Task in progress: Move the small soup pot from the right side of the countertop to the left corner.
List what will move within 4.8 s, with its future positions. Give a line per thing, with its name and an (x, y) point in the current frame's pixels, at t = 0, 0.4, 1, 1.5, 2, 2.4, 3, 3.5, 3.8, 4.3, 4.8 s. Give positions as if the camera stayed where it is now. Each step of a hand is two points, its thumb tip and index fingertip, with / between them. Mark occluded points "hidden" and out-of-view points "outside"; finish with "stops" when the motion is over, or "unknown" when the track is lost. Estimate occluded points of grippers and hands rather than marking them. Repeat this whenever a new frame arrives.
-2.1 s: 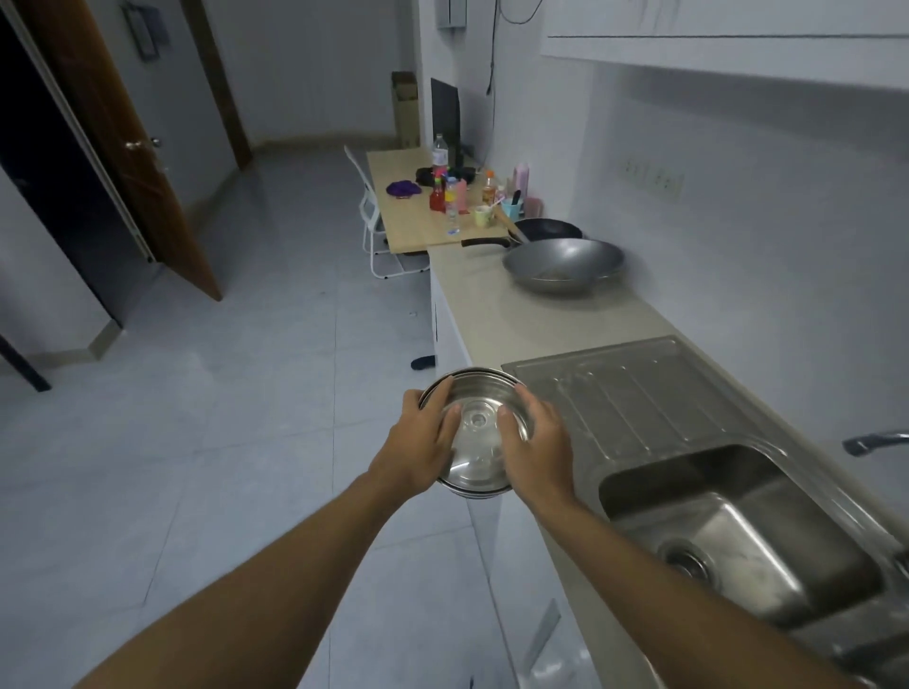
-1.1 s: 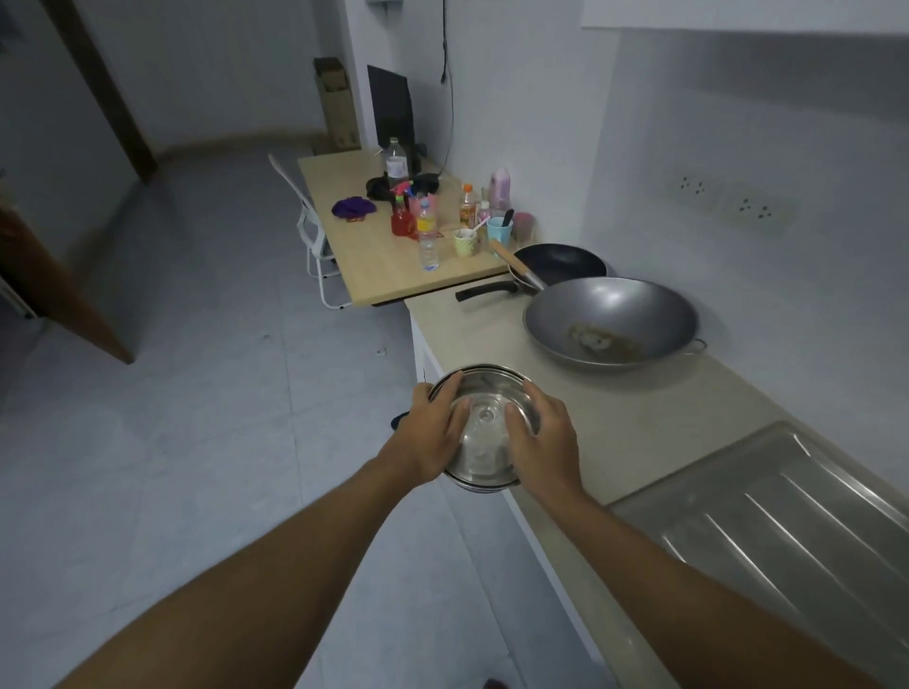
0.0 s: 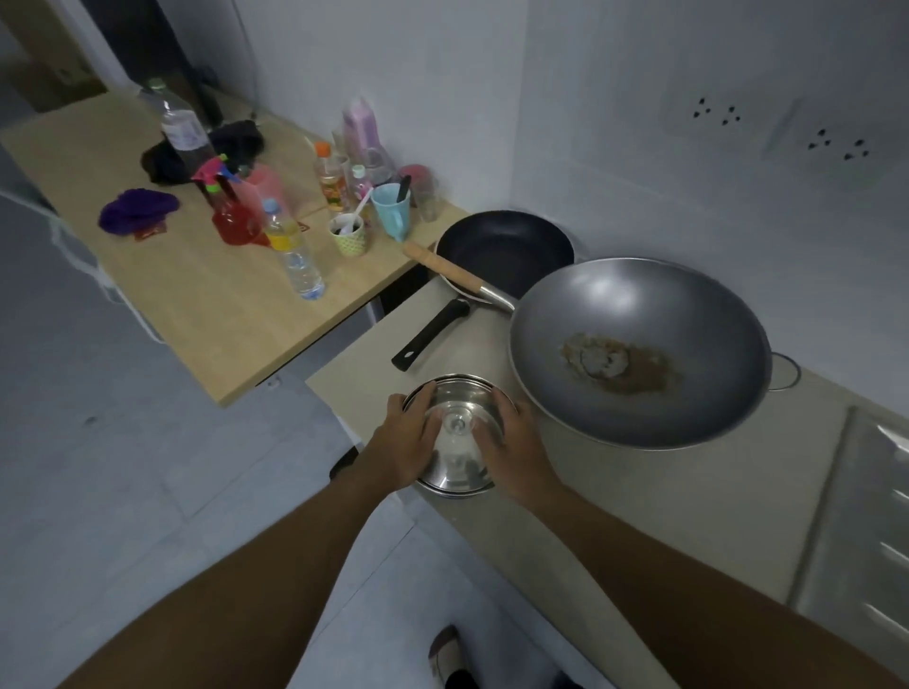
small steel soup pot: (456, 433) (454, 422) (455, 372) (461, 346) (463, 343) (476, 353) (476, 353) hidden hidden hidden hidden
left hand: (438, 408)/(439, 385) (433, 405)/(431, 382) (438, 359)/(437, 328) (446, 330)/(447, 305) (448, 324)/(451, 301) (479, 298)/(483, 286) (908, 484)/(865, 441) outside unknown
right hand: (478, 421)/(486, 392) (475, 412)/(491, 385) (476, 363)/(494, 338) (484, 338)/(499, 316) (484, 335)/(499, 311) (523, 312)/(535, 304) outside unknown

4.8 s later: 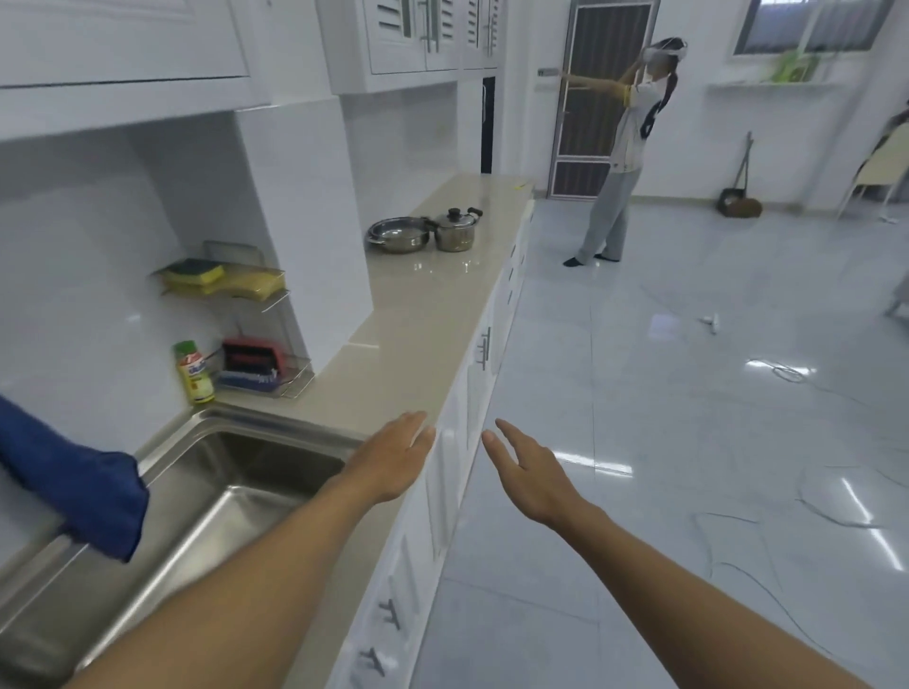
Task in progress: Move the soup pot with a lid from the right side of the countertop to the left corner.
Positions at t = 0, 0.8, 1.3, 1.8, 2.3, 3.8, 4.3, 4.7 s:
steel soup pot with lid: (454, 230) (454, 230) (454, 230) (454, 230) (454, 230) (454, 226) (456, 242) (446, 262)
left hand: (430, 427)/(423, 409) (511, 282)/(506, 283) (528, 246)/(522, 249) (519, 229)/(509, 231) (492, 204)/(483, 205) (436, 231)/(425, 221) (443, 249)/(425, 242) (445, 273)/(428, 268)
right hand: (489, 432)/(498, 418) (548, 289)/(554, 293) (559, 244)/(562, 248) (550, 221)/(549, 229) (516, 203)/(517, 208) (466, 211)/(462, 210) (464, 224)/(457, 223) (446, 238)/(435, 237)

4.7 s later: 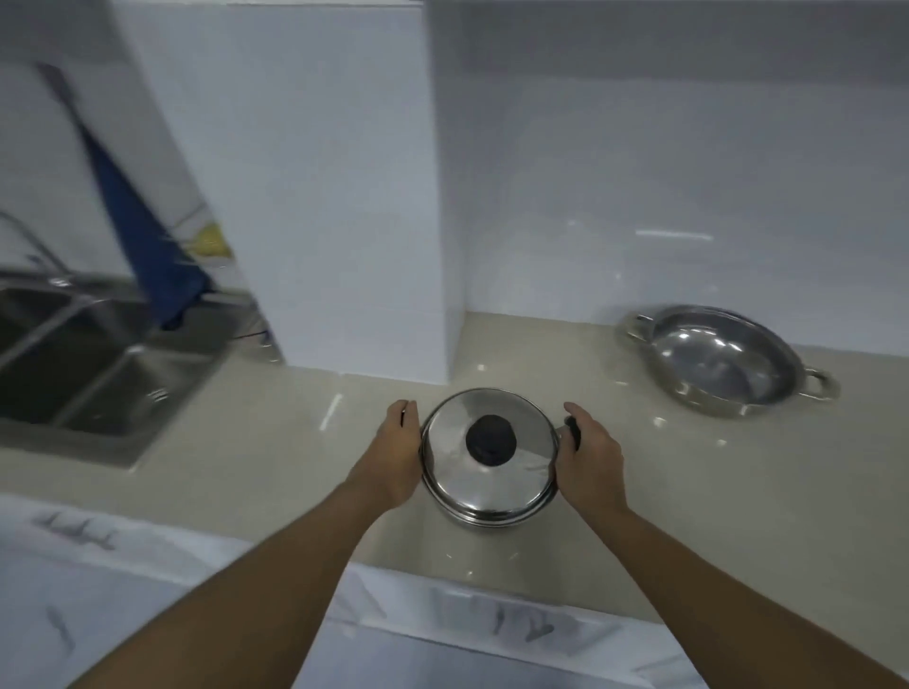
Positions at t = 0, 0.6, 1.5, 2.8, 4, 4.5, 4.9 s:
steel soup pot with lid: (489, 455) (150, 446) outside outside outside outside outside
left hand: (414, 456)/(415, 420) (65, 488)/(70, 458) outside outside outside outside outside
right hand: (568, 432)/(566, 408) (248, 385)/(245, 365) outside outside outside outside outside

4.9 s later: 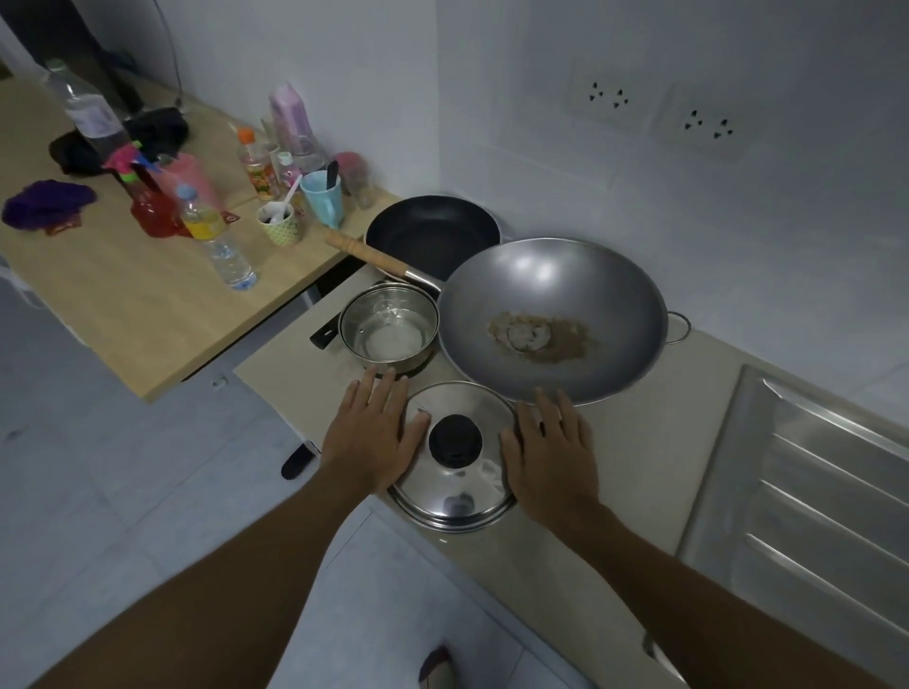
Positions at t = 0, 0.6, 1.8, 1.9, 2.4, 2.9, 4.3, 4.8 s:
steel soup pot with lid: (454, 455) (434, 421) (426, 405) stops
left hand: (424, 412)/(402, 373) (411, 369)/(406, 335) (577, 354)/(563, 326) (666, 389)/(641, 354) outside unknown
right hand: (513, 430)/(526, 409) (484, 407)/(507, 382) (685, 405)/(684, 394) (793, 456)/(771, 438) outside unknown

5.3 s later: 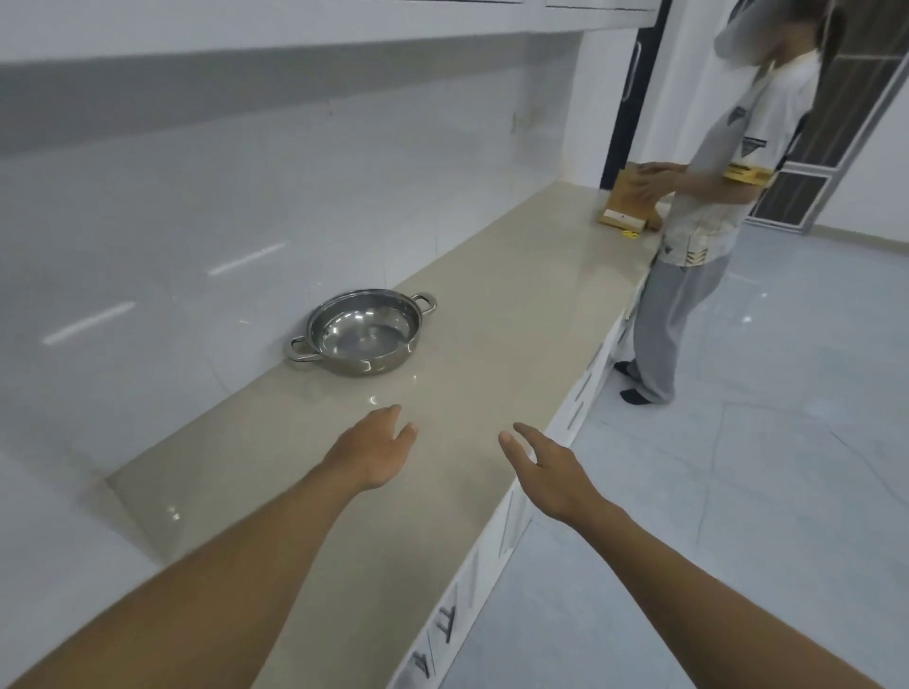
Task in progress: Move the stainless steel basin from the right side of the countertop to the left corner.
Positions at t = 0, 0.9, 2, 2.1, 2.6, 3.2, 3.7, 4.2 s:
two-handled stainless steel basin: (364, 331) (364, 331) (373, 351) (373, 353) (342, 416) outside hidden hidden
left hand: (413, 421)/(399, 405) (376, 349)/(376, 362) (341, 379)/(299, 358) (344, 386)/(301, 364) (307, 465)/(256, 456) outside unknown
right hand: (503, 431)/(515, 421) (441, 328)/(447, 327) (422, 332)/(409, 307) (423, 332)/(409, 310) (389, 368)/(367, 355) outside unknown

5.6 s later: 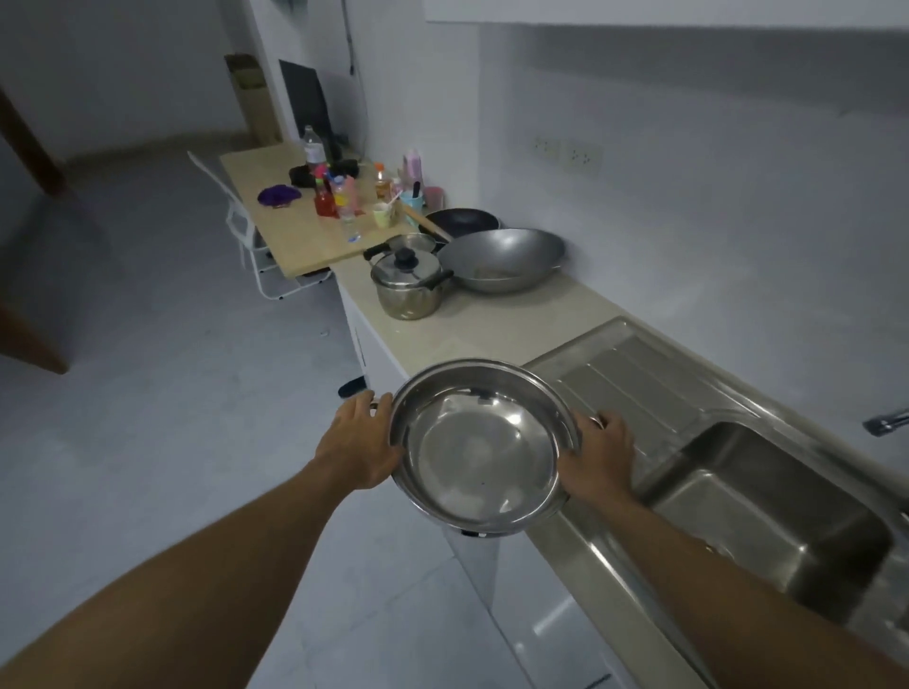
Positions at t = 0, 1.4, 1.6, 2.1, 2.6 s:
two-handled stainless steel basin: (483, 446) (487, 335) (483, 332) (481, 332) (469, 314)
left hand: (409, 441)/(392, 392) (447, 323)/(455, 293) (446, 316)/(457, 288) (448, 311)/(459, 283) (437, 305)/(452, 281)
right hand: (574, 453)/(565, 427) (528, 358)/(546, 334) (522, 356)/(542, 335) (514, 355)/(545, 341) (491, 319)/(524, 317)

